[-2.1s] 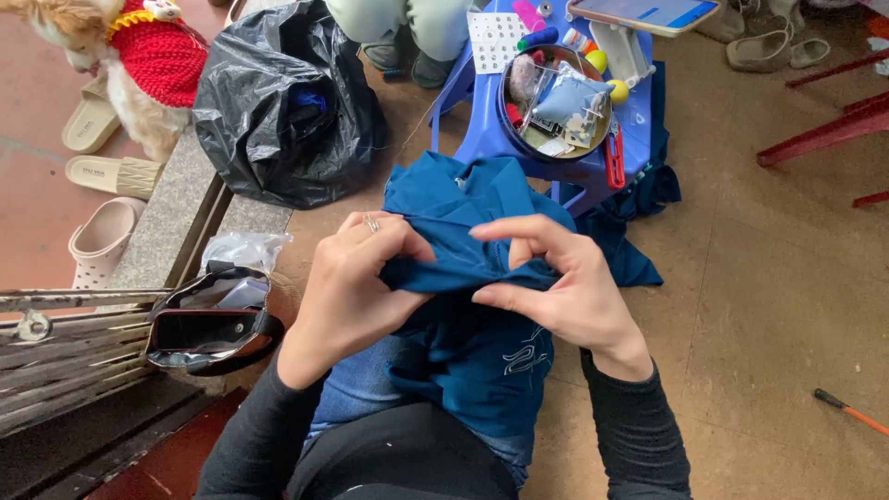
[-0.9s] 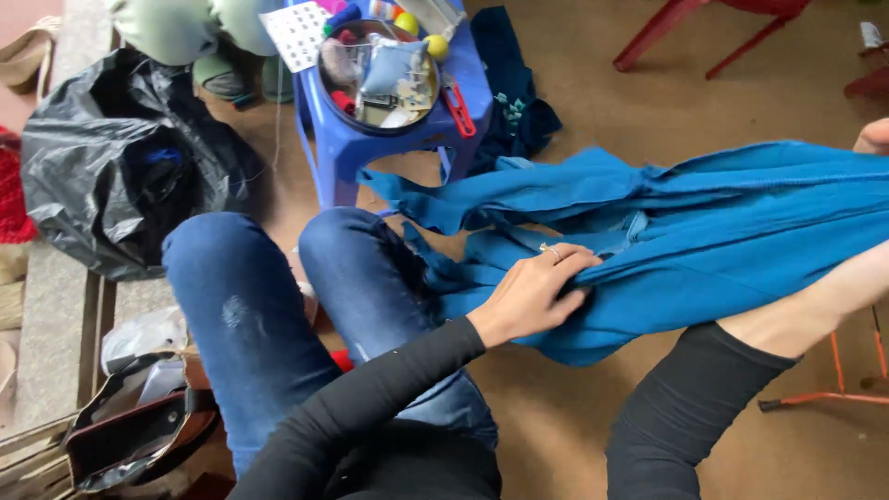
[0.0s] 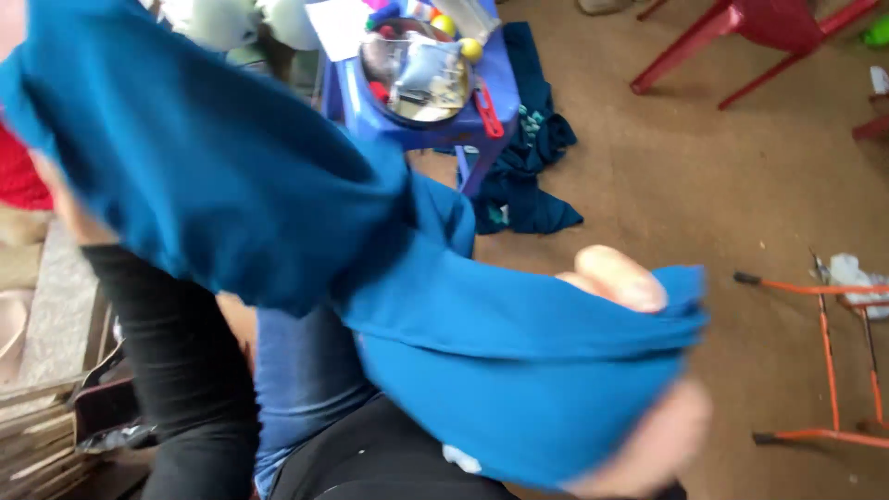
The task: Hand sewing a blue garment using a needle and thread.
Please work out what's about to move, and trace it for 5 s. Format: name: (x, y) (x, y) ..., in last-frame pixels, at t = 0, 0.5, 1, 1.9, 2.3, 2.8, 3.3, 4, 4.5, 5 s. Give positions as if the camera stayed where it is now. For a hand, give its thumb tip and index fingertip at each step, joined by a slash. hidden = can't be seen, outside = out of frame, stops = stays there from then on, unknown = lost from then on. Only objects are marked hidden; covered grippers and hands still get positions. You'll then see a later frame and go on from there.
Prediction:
blue garment: (368, 264) (395, 288) (367, 247) (373, 243) (372, 244) (366, 242) (366, 240) (374, 235) (355, 228) (362, 228)
left hand: (123, 116)/(127, 113) (365, 346)/(393, 288) (219, 142)/(192, 73) (354, 253)/(359, 223) (356, 249)/(345, 213) (352, 246)/(333, 204) (354, 243)/(324, 199) (330, 223)/(320, 190) (352, 253)/(321, 199) (368, 264)/(332, 205)
right hand: (508, 234)/(526, 237) (524, 323)/(552, 320) (422, 288)/(436, 278) (430, 257)/(439, 261) (445, 288)/(454, 292) (436, 337)/(438, 341) (544, 397)/(513, 387) (569, 460)/(572, 442) (375, 266)/(383, 235) (396, 261)/(401, 264)

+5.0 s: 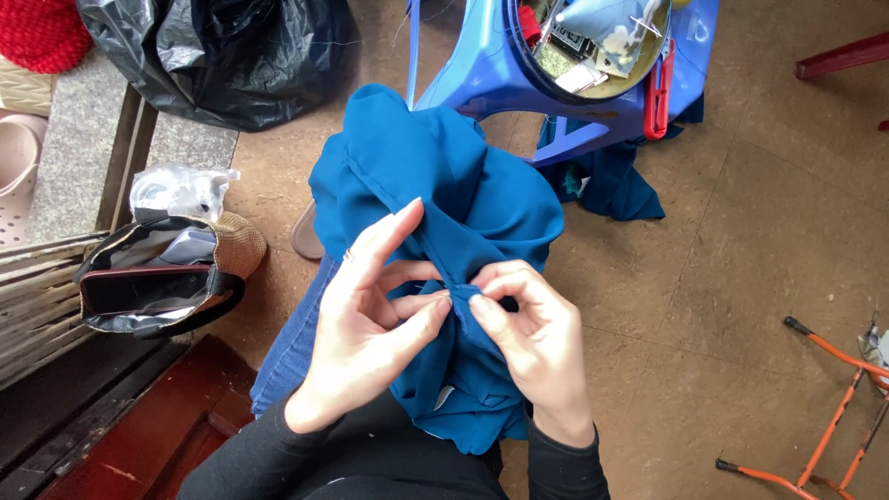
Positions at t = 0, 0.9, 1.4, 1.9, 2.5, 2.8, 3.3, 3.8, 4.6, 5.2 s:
blue garment: (444, 250) (455, 252) (460, 256) (466, 248) (475, 262) (466, 265) (461, 252) (458, 280) stops
sewing needle with thread: hidden hidden hidden hidden hidden outside outside (475, 237) outside outside
left hand: (447, 306)/(415, 214) (465, 319)/(439, 237) (468, 312)/(446, 231) (471, 290)/(443, 212) (460, 275)/(430, 197) (447, 289)/(433, 253) (433, 284)/(423, 264) (467, 206)/(482, 204) unknown
right hand: (478, 302)/(481, 305) (485, 312)/(489, 306) (489, 297)/(487, 309) (477, 289)/(483, 266) (680, 170)/(676, 187) outside outside (491, 191)/(490, 170) outside outside

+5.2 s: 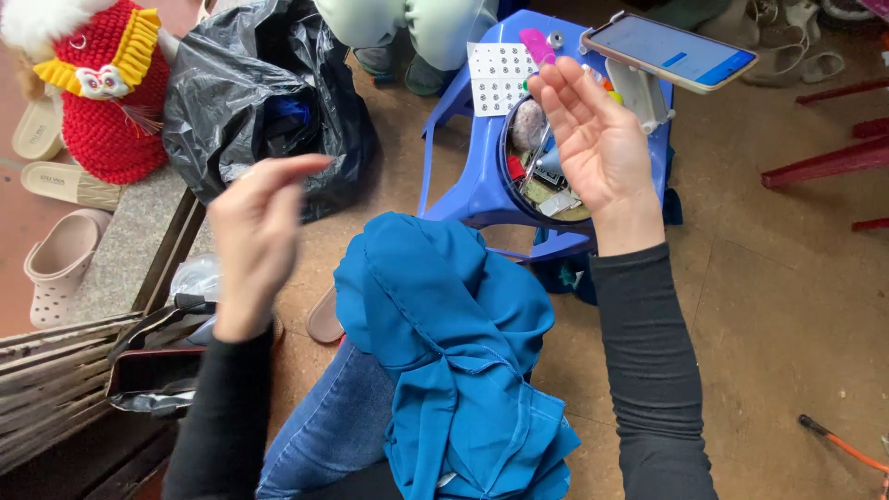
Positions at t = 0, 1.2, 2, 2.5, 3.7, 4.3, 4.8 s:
sewing needle with thread: (542, 76) (387, 230) (396, 228) (475, 322) (618, 387) (758, 498) hidden
left hand: (293, 184)/(320, 163) (376, 233)/(375, 228) (415, 270)/(411, 270) (470, 356)/(471, 336) (369, 219)/(401, 186) (517, 454)/(529, 386) (426, 357)/(435, 337)
right hand: (578, 75)/(560, 63) (480, 343)/(516, 319) (479, 308)/(471, 318) (487, 277)/(475, 273) (616, 377)/(650, 410) (666, 484)/(655, 492) unknown

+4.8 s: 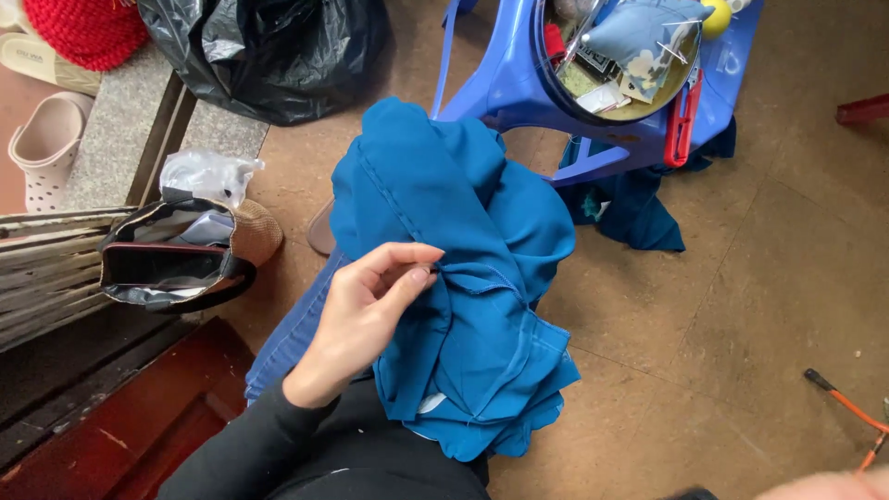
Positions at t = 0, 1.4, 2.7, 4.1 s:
blue garment: (456, 275) (434, 240) (434, 241) (428, 236)
sewing needle with thread: hidden (452, 295) (455, 303) (437, 306)
left hand: (424, 273)/(436, 252) (431, 295)/(425, 259) (428, 305)/(420, 256) (426, 314)/(423, 274)

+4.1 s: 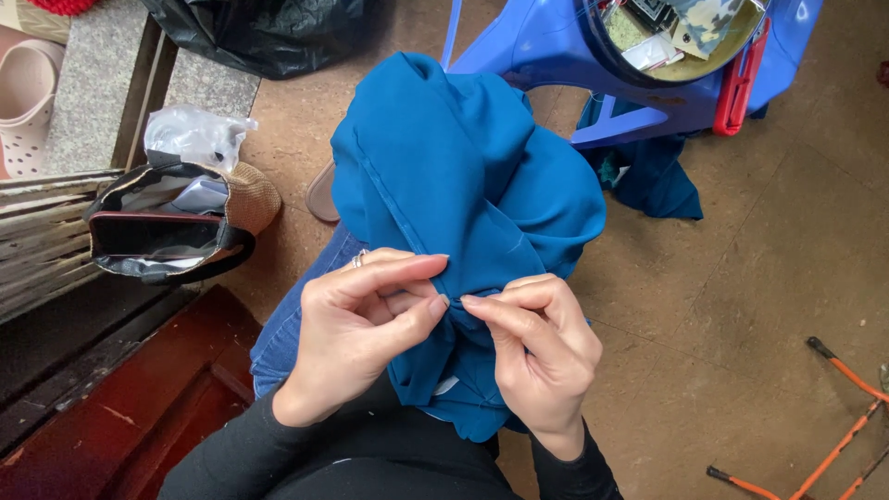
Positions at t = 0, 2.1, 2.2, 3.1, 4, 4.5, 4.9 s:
left hand: (444, 307)/(441, 263) (433, 275)/(417, 227) (433, 285)/(420, 232) (439, 301)/(431, 253) (437, 310)/(431, 262) (438, 308)/(430, 267) (438, 315)/(434, 270)

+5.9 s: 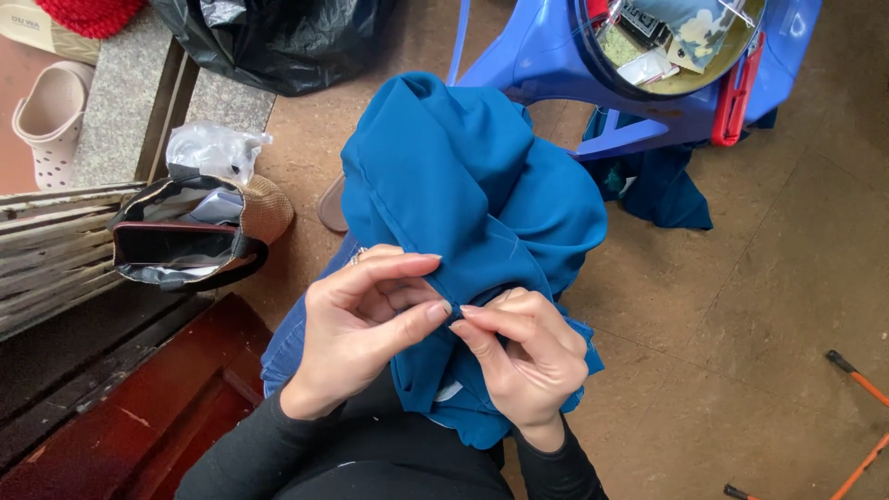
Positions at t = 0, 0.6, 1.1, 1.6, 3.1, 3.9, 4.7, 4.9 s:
sewing needle with thread: (456, 312) (447, 312) (446, 318) (450, 322) (444, 316) (441, 299) (442, 310) (443, 311)
left hand: (443, 315)/(432, 261) (436, 309)/(431, 261) (439, 317)/(432, 258) (445, 324)/(437, 256) (437, 317)/(428, 263) (428, 294)/(425, 260) (435, 312)/(429, 257) (437, 313)/(427, 259)
right hand: (455, 319)/(468, 312) (455, 321)/(459, 312) (446, 328)/(457, 318) (444, 328)/(461, 324) (433, 334)/(452, 320) (446, 318)/(451, 300) (445, 328)/(454, 308) (435, 333)/(454, 310)

